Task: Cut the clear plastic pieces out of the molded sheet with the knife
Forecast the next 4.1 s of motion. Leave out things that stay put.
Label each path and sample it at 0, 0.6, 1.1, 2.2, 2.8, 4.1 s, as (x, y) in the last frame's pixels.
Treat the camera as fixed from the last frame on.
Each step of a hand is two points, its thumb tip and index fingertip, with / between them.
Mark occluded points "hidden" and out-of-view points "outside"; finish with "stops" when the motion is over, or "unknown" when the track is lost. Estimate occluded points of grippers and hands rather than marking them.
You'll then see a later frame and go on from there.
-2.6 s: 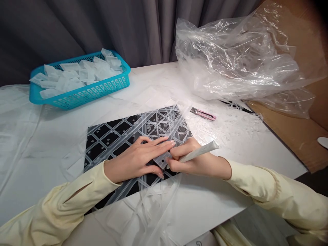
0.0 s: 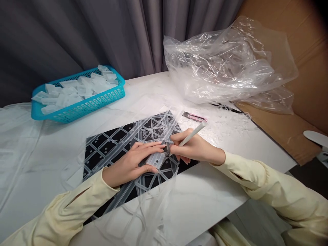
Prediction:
white-handled craft knife: (190, 137) (188, 139) (189, 139) (185, 146) (187, 161) (192, 161)
small translucent rectangular block with a dark hole: (156, 161) (157, 160) (156, 160) (151, 154) (147, 152) (158, 165)
left hand: (158, 170)/(164, 152) (158, 171)/(166, 151) (158, 170)/(164, 151) (156, 164)/(157, 145) (152, 159)/(152, 144) (162, 183)/(167, 143)
right hand: (173, 150)/(184, 154) (172, 153)/(183, 157) (172, 149)/(184, 154) (163, 156)/(174, 164) (168, 168)/(177, 169) (170, 178)/(169, 180)

